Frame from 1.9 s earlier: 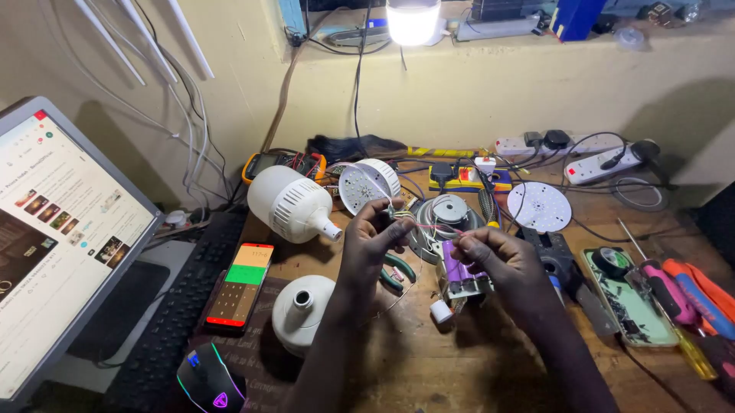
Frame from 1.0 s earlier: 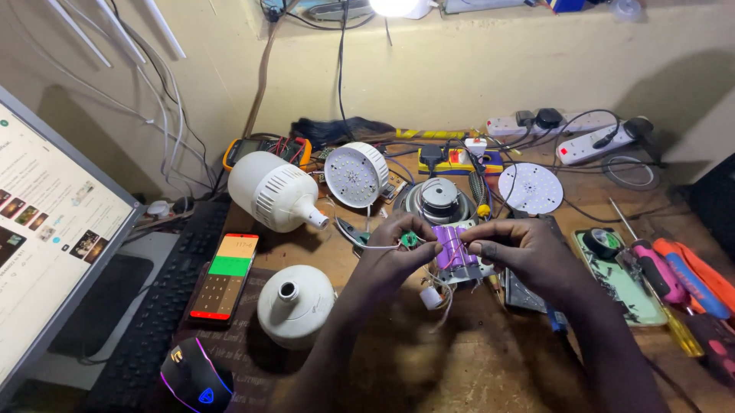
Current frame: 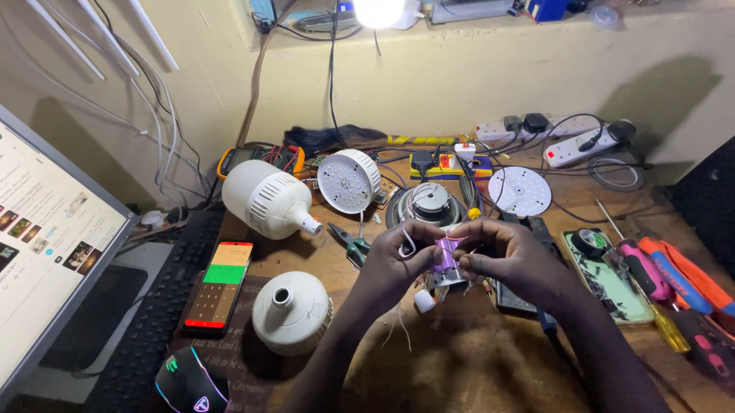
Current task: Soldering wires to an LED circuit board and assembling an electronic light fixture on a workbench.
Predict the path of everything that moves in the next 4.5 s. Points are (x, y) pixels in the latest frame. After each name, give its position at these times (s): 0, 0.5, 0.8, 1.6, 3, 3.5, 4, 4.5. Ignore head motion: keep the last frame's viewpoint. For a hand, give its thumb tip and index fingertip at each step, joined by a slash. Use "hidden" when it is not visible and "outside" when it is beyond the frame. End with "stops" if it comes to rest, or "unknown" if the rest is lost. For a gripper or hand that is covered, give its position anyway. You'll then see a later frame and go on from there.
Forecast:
small green circuit board with wires: (420, 247) (415, 259) (420, 273) (412, 279) (404, 236) (407, 240) (410, 250) (407, 227)
purple three-cell battery pack: (446, 254) (446, 254) (446, 254) (446, 254) (446, 254) (446, 254) (441, 248) (443, 232)
blue soldering iron: (547, 319) hidden hidden (537, 295) (598, 311) (606, 250) (478, 229) (472, 208)
left hand: (442, 249)/(444, 234) (442, 260)/(437, 246) (446, 272)/(444, 263) (425, 279)/(421, 274) (420, 233)/(417, 235) (424, 233)/(419, 235) (427, 242)/(420, 242) (431, 219)/(424, 221)
right hand: (458, 259)/(449, 238) (465, 269)/(460, 258) (469, 271)/(456, 258) (545, 319)/(527, 283) (619, 294)/(611, 319) (624, 257)/(621, 249) (459, 273)/(471, 229) (451, 239)/(466, 212)

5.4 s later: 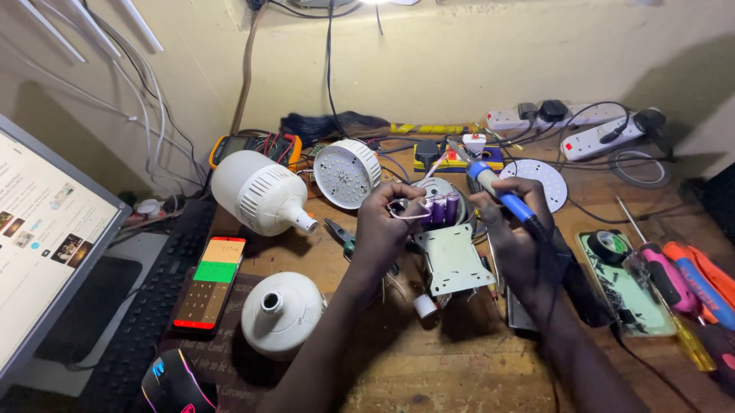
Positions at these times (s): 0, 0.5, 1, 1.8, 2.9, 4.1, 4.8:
small green circuit board with wires: (402, 209) (403, 208) (392, 204) (412, 197) (410, 198) stops
blue soldering iron: (496, 188) (528, 244) (523, 250) (533, 249) (528, 247) (526, 247) (522, 247)
left hand: (421, 196)/(415, 195) (431, 207)/(419, 207) (417, 199)/(414, 202) (438, 197)/(429, 199) (436, 200)/(429, 202) stops
right hand: (479, 199)/(495, 186) (529, 246)/(535, 235) (515, 239)/(528, 243) (521, 240)/(528, 235) (514, 239)/(522, 233) (515, 243)/(520, 235) (509, 243)/(518, 236)

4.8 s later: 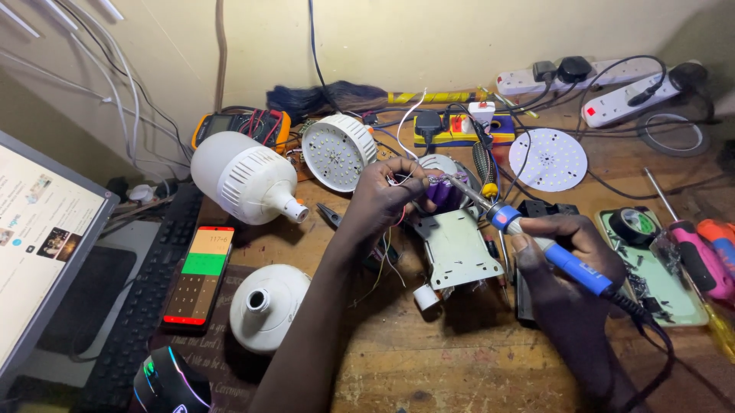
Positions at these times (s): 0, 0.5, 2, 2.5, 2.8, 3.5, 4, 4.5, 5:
small green circuit board with wires: (399, 180) (400, 180) (413, 187) (415, 188) (417, 199) (404, 184) (407, 185) (419, 190) (405, 195)
purple three-cell battery pack: (443, 193) (446, 191) (450, 191) (457, 184) (460, 189) (450, 176) (454, 180) (455, 184) (442, 189)
blue soldering iron: (534, 239) (543, 237) (488, 171) (509, 161) (517, 160) (505, 138) (503, 154) (498, 158) (482, 162)
left hand: (430, 179)/(422, 183) (431, 178)/(422, 182) (439, 197)/(437, 175) (446, 194)/(447, 164) (447, 193)/(448, 175) (433, 195)/(415, 150) (437, 181)/(432, 160) (450, 193)/(450, 169) (435, 197)/(431, 172)
right hand: (519, 235)/(529, 226) (528, 235)/(539, 224) (449, 196)/(471, 155) (468, 191)/(502, 142) (483, 196)/(518, 146) (459, 178)/(507, 119) (460, 184)/(497, 136) (463, 192)/(494, 143) (447, 198)/(476, 151)

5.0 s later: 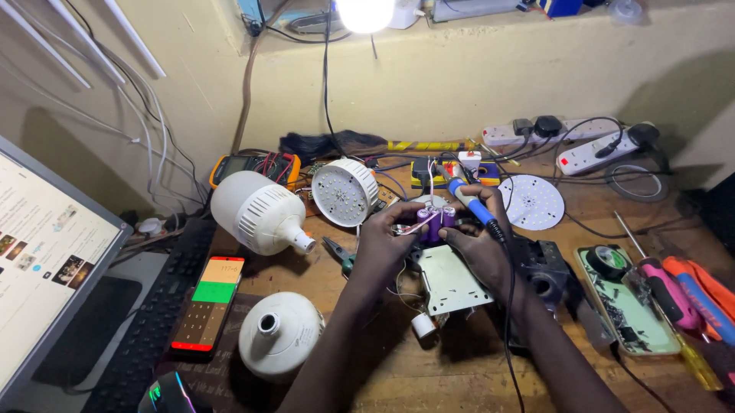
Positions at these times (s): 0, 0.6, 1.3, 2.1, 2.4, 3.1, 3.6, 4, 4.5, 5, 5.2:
small green circuit board with wires: (403, 227) (383, 226) (384, 223) (382, 219) (381, 218) (394, 218) (404, 212) (410, 205) stops
blue soldering iron: (469, 201) (455, 206) (480, 191) (411, 191) (408, 190) (498, 190) (523, 214) (531, 239) (519, 239) stops
left hand: (430, 230)/(425, 208) (396, 204)/(391, 197) (393, 209)/(392, 189) (392, 218)/(394, 196) (390, 216)/(391, 196) (417, 207)/(415, 201) (422, 208)/(429, 188) (425, 201)/(427, 204) (420, 205)/(428, 211) stops
right hand: (440, 231)/(464, 192) (426, 240)/(452, 192) (447, 221)/(473, 176) (409, 227)/(399, 185) (407, 230)/(394, 188) (474, 195)/(493, 178) (518, 215)/(517, 203) (531, 234)/(524, 230) (516, 234)/(511, 229) stops

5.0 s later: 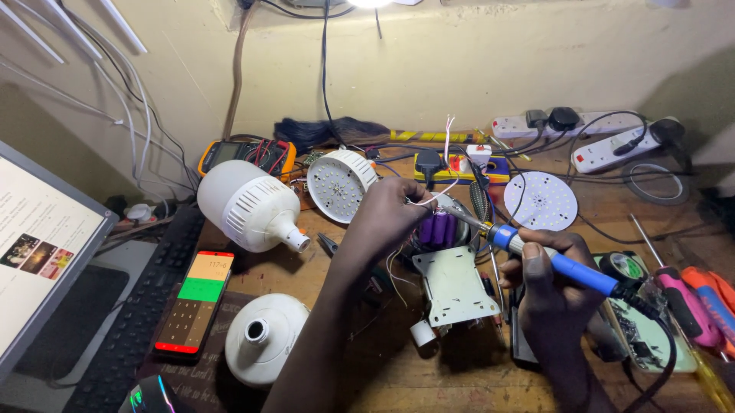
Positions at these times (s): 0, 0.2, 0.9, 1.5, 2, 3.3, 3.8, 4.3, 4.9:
blue soldering iron: (534, 250) (532, 251) (534, 253) (537, 254) (531, 256) (580, 254) (678, 326) (641, 290) (544, 263)
right hand: (531, 246)/(525, 237) (529, 246)/(522, 240) (529, 245)/(524, 239) (530, 248)/(524, 239) (524, 249)/(519, 239) (579, 248)/(572, 241) (694, 320)/(677, 307) (645, 278)/(633, 277) (537, 258)/(531, 248)

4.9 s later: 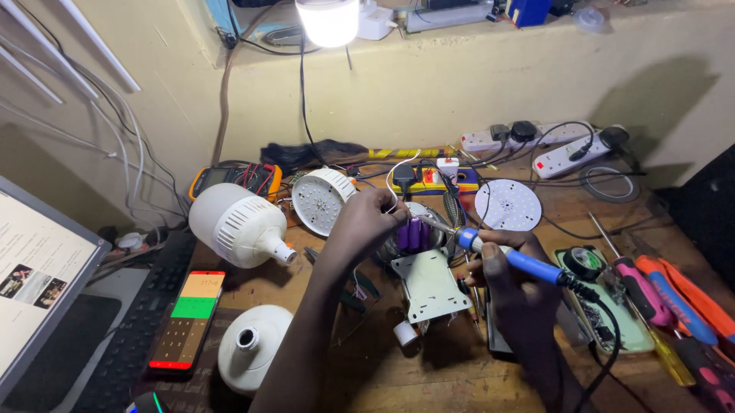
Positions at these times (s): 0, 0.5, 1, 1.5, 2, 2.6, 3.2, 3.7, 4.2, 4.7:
small green circuit board with wires: (390, 209) (392, 209) (392, 209) (396, 209) (395, 208) (394, 209) (397, 209) (386, 205) (353, 206) (372, 200)
blue soldering iron: (496, 251) (484, 253) (492, 254) (488, 253) (482, 255) (499, 253) (537, 252) (618, 317) (555, 327) (533, 320)
left hand: (404, 211)/(399, 222) (403, 212)/(401, 219) (403, 214)/(403, 218) (406, 211)/(404, 211) (405, 212)/(404, 211) (405, 214)/(404, 207) (408, 214)/(404, 215) (406, 212)/(404, 207) (387, 199)/(379, 177) (373, 212)/(380, 173)
right hand: (489, 247)/(486, 239) (474, 251)/(470, 241) (481, 249)/(478, 240) (475, 249)/(471, 241) (472, 251)/(469, 242) (492, 248)/(489, 238) (528, 245)/(522, 236) (622, 309)/(603, 301) (541, 326)/(538, 309) (620, 284)/(591, 251)

